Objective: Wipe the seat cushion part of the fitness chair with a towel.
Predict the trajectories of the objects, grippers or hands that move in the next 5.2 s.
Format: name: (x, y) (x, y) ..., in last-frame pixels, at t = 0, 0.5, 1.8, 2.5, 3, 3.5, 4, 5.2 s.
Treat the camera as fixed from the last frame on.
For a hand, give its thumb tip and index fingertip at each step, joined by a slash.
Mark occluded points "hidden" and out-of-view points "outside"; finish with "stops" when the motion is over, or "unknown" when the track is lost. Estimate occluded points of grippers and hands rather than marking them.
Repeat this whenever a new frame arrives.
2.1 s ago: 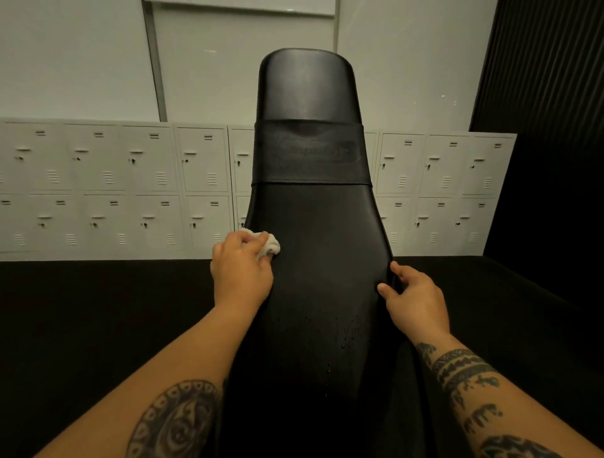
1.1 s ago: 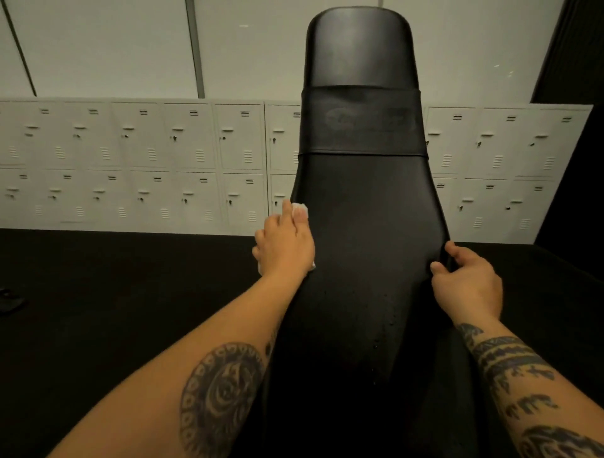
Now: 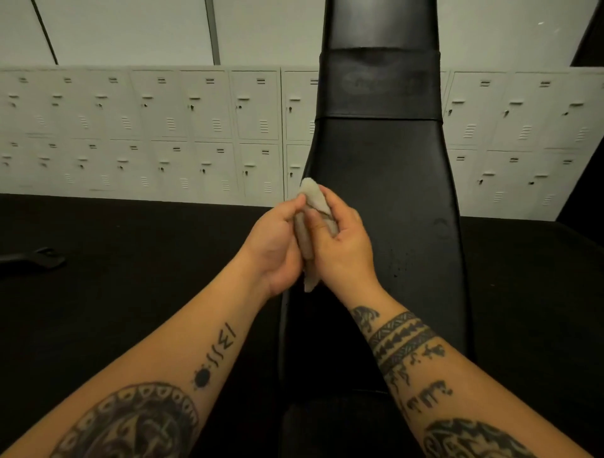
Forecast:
small white towel: (312, 219) (316, 236) (330, 243) (347, 269) (375, 235) (413, 227) (406, 231) (407, 247)
left hand: (304, 202)/(328, 206) (291, 247)/(296, 248) (298, 251)/(285, 246) (295, 250)/(284, 247) (294, 250)/(284, 246) (295, 241)/(276, 220) (363, 241)/(358, 206) (359, 242)/(355, 208)
right hand: (310, 210)/(316, 187) (307, 241)/(307, 230) (328, 245)/(325, 241) (349, 271)/(342, 264) (377, 237)/(366, 234) (412, 232)/(407, 221) (403, 231)/(399, 222) (404, 250)/(397, 242)

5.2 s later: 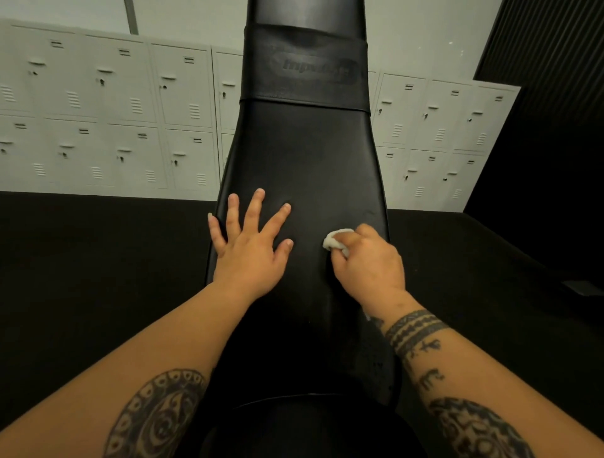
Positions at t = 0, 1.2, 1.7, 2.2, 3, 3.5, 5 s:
small white towel: (338, 241) (331, 235) (302, 211) (266, 239) (245, 182) (225, 289) (216, 266)
left hand: (290, 237)/(285, 200) (275, 262)/(273, 222) (248, 249)/(235, 213) (236, 247)/(209, 208) (212, 245)/(212, 210) (180, 224)/(196, 223) (219, 267)/(198, 244)
right hand: (334, 244)/(328, 236) (329, 238)/(324, 228) (298, 217)/(293, 207) (263, 251)/(255, 240) (243, 184)/(238, 174) (227, 286)/(212, 286) (271, 243)/(295, 204)

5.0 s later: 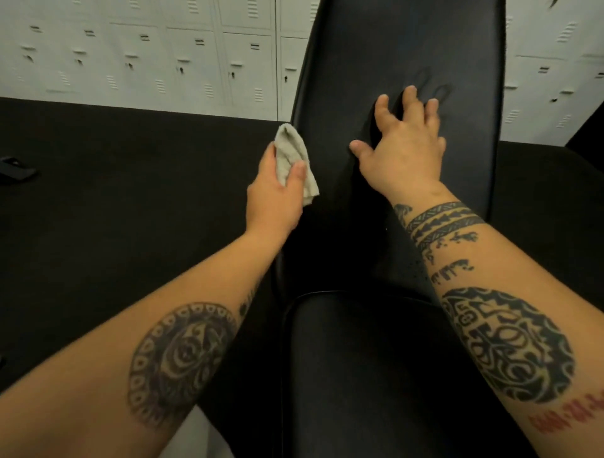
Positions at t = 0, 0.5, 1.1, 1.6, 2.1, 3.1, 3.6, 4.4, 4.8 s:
small white towel: (295, 162) (281, 248) (277, 272) (369, 105) (357, 146) (337, 208) (352, 206) (314, 242) (325, 269)
left hand: (300, 162)/(277, 138) (287, 247)/(269, 224) (282, 283)/(273, 251) (289, 111)/(308, 93) (283, 172)/(292, 181) (287, 181)/(288, 191) (285, 184)/(287, 190) (284, 188)/(285, 193) (285, 182)/(287, 194)
right hand: (355, 141)/(387, 94) (354, 150)/(387, 101) (346, 172)/(368, 129) (373, 100)/(382, 70) (368, 161)/(359, 138) (345, 218)/(338, 200) (354, 211)/(346, 196) (318, 248)/(305, 240) (331, 271)/(311, 274)

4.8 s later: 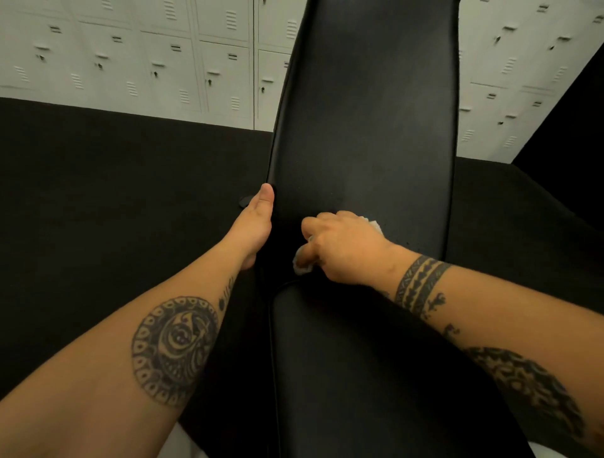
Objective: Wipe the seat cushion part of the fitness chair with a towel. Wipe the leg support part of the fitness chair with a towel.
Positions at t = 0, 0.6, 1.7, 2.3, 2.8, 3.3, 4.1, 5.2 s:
small white towel: (307, 259) (331, 256) (415, 142) (477, 224) (503, 270) (432, 279) (434, 235) (451, 233)
left hand: (270, 175)/(269, 190) (270, 175)/(270, 191) (449, 101)/(437, 115) (482, 197)/(473, 195) (485, 188)/(487, 192) (424, 202)/(438, 170) (421, 197)/(436, 164) (387, 160)/(405, 126)
right hand: (312, 260)/(293, 263) (336, 263)/(324, 266) (443, 94)/(415, 88) (522, 200)/(499, 203) (530, 249)/(510, 246) (428, 285)/(448, 264) (437, 226)/(452, 212) (457, 229)/(461, 226)

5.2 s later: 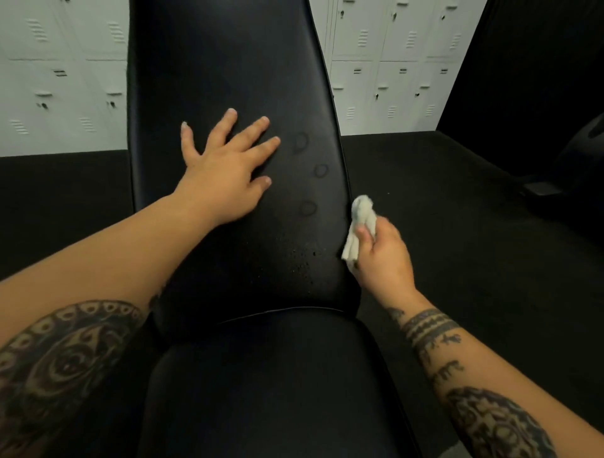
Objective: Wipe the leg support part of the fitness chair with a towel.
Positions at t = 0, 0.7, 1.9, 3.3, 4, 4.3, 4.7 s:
small white towel: (360, 231) (300, 250) (259, 292) (292, 280) (305, 233) (255, 152) (294, 124)
left hand: (269, 173)/(278, 132) (263, 175)/(277, 134) (170, 219)/(164, 225) (163, 215)/(160, 220) (216, 226)/(206, 183) (206, 216)/(203, 182) (209, 196)/(206, 159)
right hand: (362, 227)/(368, 221) (308, 249)/(296, 238) (270, 296)/(256, 282) (313, 274)/(289, 278) (322, 234)/(299, 233) (259, 165)/(255, 147) (299, 133)/(300, 109)

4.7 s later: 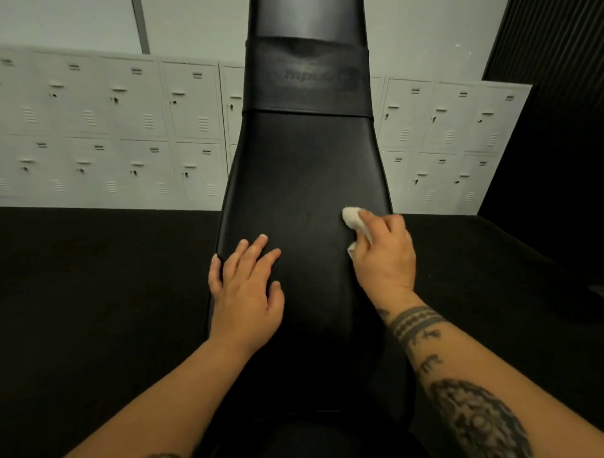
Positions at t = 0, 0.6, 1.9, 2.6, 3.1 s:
small white towel: (357, 225) (356, 218) (278, 192) (267, 336) (288, 331)
left hand: (276, 282)/(278, 249) (282, 267)/(280, 236) (273, 172)/(261, 174) (253, 328)/(242, 333) (263, 300)/(265, 289)
right hand: (360, 233)/(362, 213) (361, 230)/(367, 204) (292, 162)/(297, 148) (285, 320)/(287, 310) (286, 316)/(317, 293)

